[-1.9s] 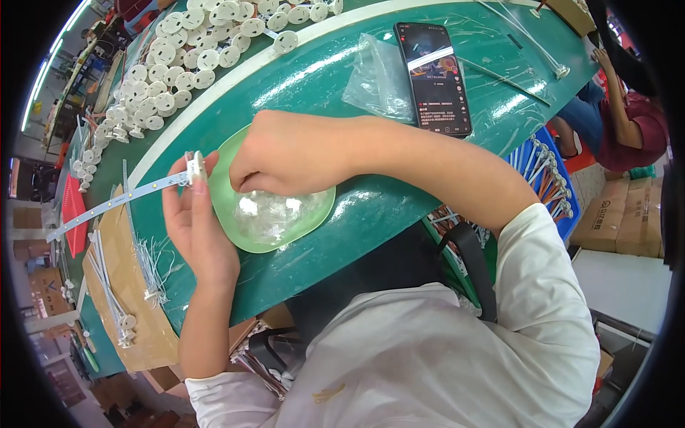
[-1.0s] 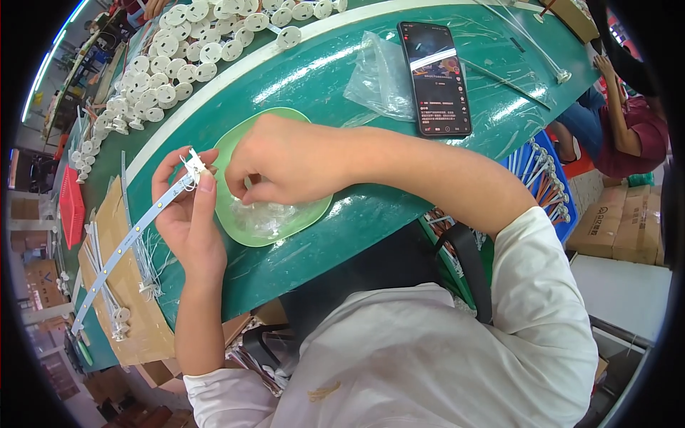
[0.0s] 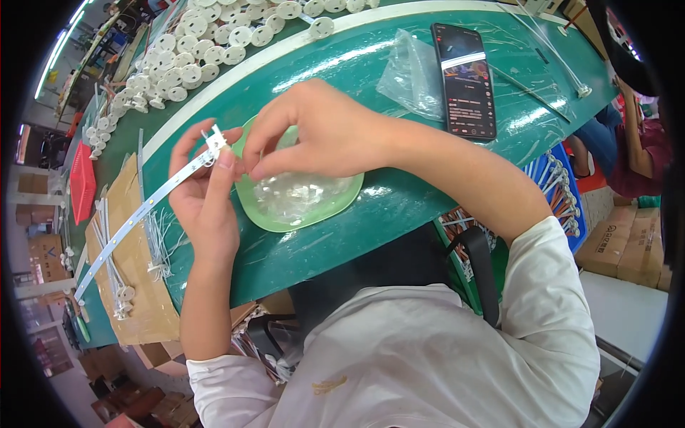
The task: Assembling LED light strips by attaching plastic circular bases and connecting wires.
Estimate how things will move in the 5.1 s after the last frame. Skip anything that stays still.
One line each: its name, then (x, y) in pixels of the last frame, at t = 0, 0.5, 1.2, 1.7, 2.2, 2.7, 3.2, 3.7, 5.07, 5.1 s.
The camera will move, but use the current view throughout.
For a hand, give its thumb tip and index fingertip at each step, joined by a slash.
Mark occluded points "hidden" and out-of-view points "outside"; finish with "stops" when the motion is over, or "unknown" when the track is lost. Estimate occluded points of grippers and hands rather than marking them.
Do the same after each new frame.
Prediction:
LED strip with round white base: (148, 204) (156, 189) (157, 195) (160, 181) (163, 201) (153, 204) (159, 193) (160, 195) (103, 252) (102, 247)
small clear plastic tab: (245, 175) (242, 146) (234, 160) (227, 172) (233, 154) (216, 158) hidden hidden hidden hidden
left hand: (229, 149)/(207, 119) (215, 148)/(216, 117) (235, 155)/(230, 121) (204, 176)/(227, 131) (224, 163)/(221, 130) (204, 170)/(209, 133) (204, 157)/(215, 124) (220, 160)/(229, 124) (127, 274)/(112, 271) (122, 267)/(107, 262)
right hand: (269, 171)/(261, 163) (257, 148)/(244, 146) (261, 151)/(249, 144) (255, 163)/(243, 163) (257, 148)/(284, 152) (237, 155)/(231, 143) (248, 155)/(234, 146) (259, 151)/(243, 145) (258, 109)/(275, 103) (259, 105)/(276, 101)

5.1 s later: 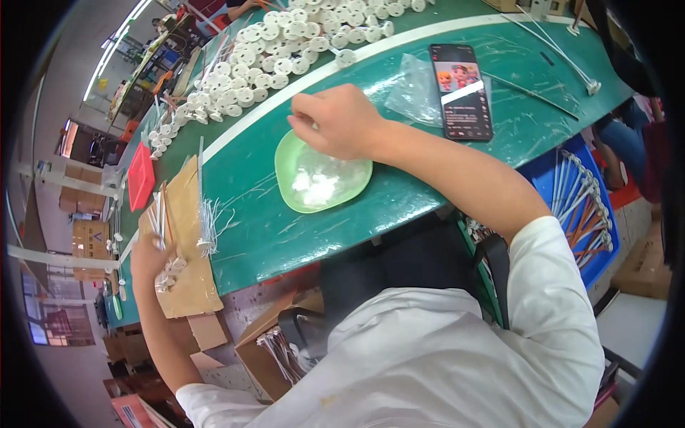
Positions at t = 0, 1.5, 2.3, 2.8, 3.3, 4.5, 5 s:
LED strip with round white base: hidden (249, 63) (231, 98) (249, 80) (264, 65) (300, 78) (269, 77)
left hand: (175, 244)/(161, 238) (265, 136)/(255, 117) (277, 140)/(287, 117) (279, 130)/(292, 106) (277, 133)/(282, 107) (301, 141)/(294, 116) (269, 130)/(278, 110)
right hand: (299, 121)/(311, 118) (294, 129)/(280, 119) (300, 133)/(290, 125) (306, 124)/(293, 120) (307, 105)/(302, 98) (302, 123)/(308, 122) (300, 102)/(301, 109)

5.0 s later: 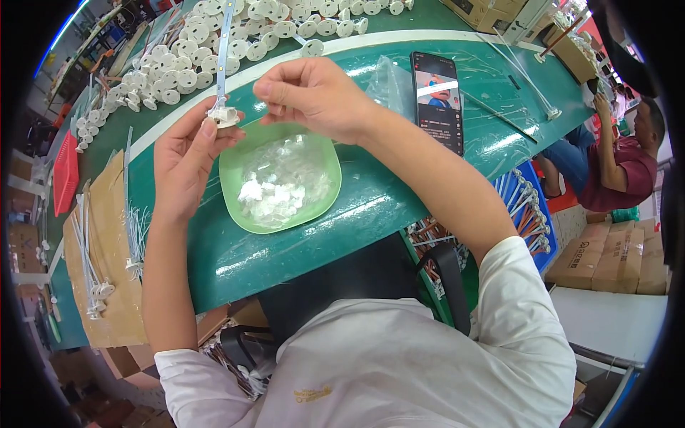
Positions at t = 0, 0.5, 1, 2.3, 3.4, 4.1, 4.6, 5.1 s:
LED strip with round white base: (224, 53) (209, 52) (284, 57) (469, 199) (563, 212) (572, 202) (562, 186) (567, 199)
left hand: (212, 122)/(225, 97) (215, 117)/(212, 92) (252, 140)/(241, 110) (375, 286)/(405, 244) (500, 261)/(509, 221) (501, 273)/(506, 239) (488, 262)/(493, 224) (490, 266)/(498, 229)
right hand: (259, 89)/(256, 99) (300, 64)/(302, 57) (258, 123)/(253, 112) (620, 287)/(621, 295) (542, 265)/(551, 237) (512, 255)/(513, 249) (591, 225)/(586, 218) (598, 286)/(601, 290)

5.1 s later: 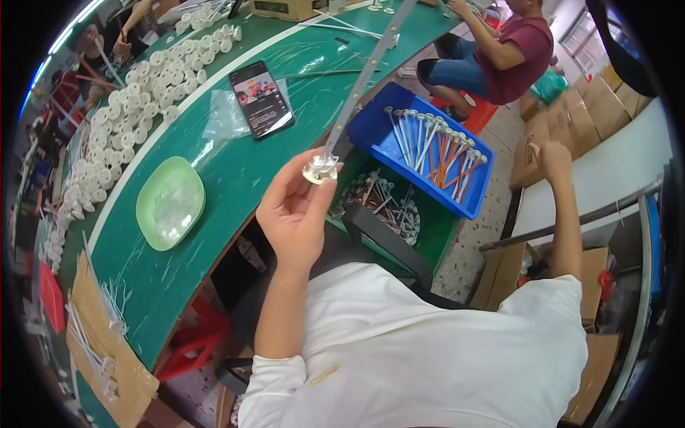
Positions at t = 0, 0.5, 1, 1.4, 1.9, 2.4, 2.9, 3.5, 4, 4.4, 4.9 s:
LED strip with round white base: (361, 85) (391, 102) (358, 118) (355, 123) (373, 122) (321, 126) (301, 129) (317, 132) (377, 137) (343, 147) (327, 156)
left hand: (334, 183)/(315, 150) (353, 200)/(331, 172) (333, 210)/(310, 183) (333, 211)/(310, 181) (334, 210)/(318, 193) (328, 218)/(303, 189) (312, 214)/(286, 184) (295, 210)/(301, 182) (318, 226)/(332, 196) (309, 219)/(332, 193) (295, 215)/(329, 190)
right hand: (538, 151)/(544, 152) (354, 182)/(351, 159) (340, 192)/(339, 175) (337, 194)/(333, 184) (334, 193)/(331, 188) (339, 197)/(337, 193) (374, 164)/(368, 166) (399, 200)/(387, 189) (353, 227)/(348, 214) (386, 168)/(372, 184) (392, 213)/(386, 209)

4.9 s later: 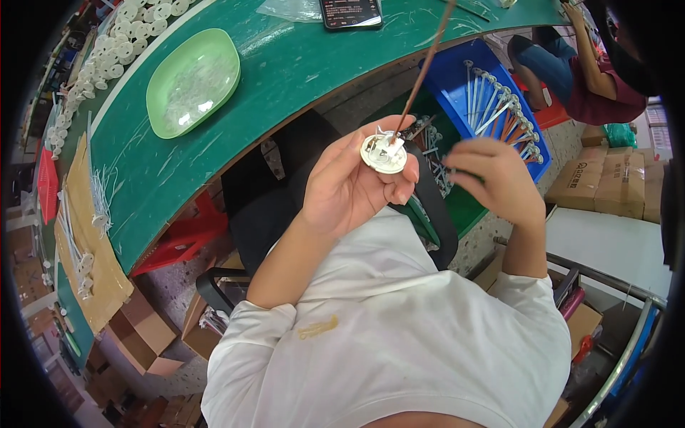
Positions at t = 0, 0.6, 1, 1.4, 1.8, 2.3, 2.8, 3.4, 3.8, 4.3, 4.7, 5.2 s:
LED strip with round white base: (422, 74) (449, 86) (450, 88) (445, 82) (327, 76) outside outside (554, 78) (547, 157) (522, 93) (522, 170) (524, 102)
left hand: (354, 129)/(407, 115) (371, 134)/(428, 129) (382, 146)/(418, 142) (414, 181)/(417, 138) (395, 164)/(397, 126) (400, 162)/(406, 137) (396, 119)/(389, 81) (430, 139)/(402, 107) (411, 165)/(398, 130) (394, 141)/(391, 114) (407, 154)/(403, 122) (396, 135)/(388, 106)
right hand: (460, 173)/(457, 165) (422, 175)/(421, 166) (425, 164)/(430, 154) (420, 155)/(423, 149) (434, 139)/(433, 137) (427, 130)/(427, 123) (530, 252)/(533, 244) (434, 138)/(435, 120) (418, 152)/(413, 142) (415, 143)/(410, 130) (425, 147)/(420, 143) (484, 230)/(497, 211)

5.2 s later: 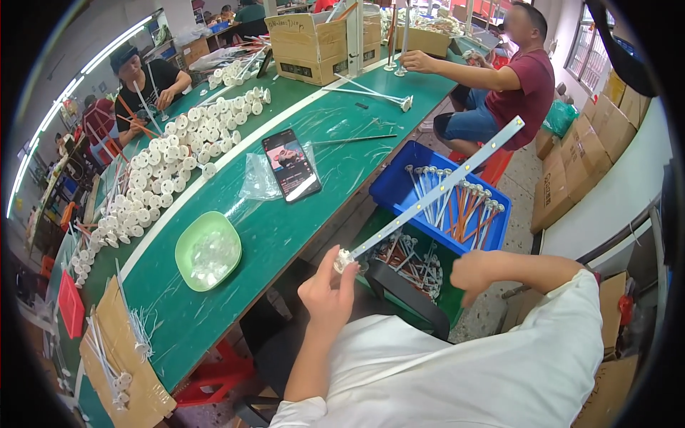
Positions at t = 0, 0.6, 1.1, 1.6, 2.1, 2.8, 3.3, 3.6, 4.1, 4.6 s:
LED strip with round white base: (430, 197) (427, 213) (384, 196) (425, 203) (378, 191) (378, 193) (402, 200) (402, 193) (361, 203) (374, 199)
left hand: (354, 264)/(343, 248) (363, 275)/(366, 250) (373, 281)/(366, 253) (376, 288)/(364, 258) (366, 277)/(350, 253) (364, 275)/(349, 251) (372, 279)/(359, 256) (371, 281)/(359, 254) (365, 279)/(353, 255) (366, 281)/(357, 257)
right hand: (460, 299)/(465, 279) (396, 235)/(397, 236) (387, 266)/(384, 257) (380, 272)/(376, 264) (389, 238)/(386, 236) (401, 234)/(399, 227) (378, 254)/(375, 251) (378, 250)/(374, 253) (386, 236)/(376, 237) (377, 252)/(368, 253)

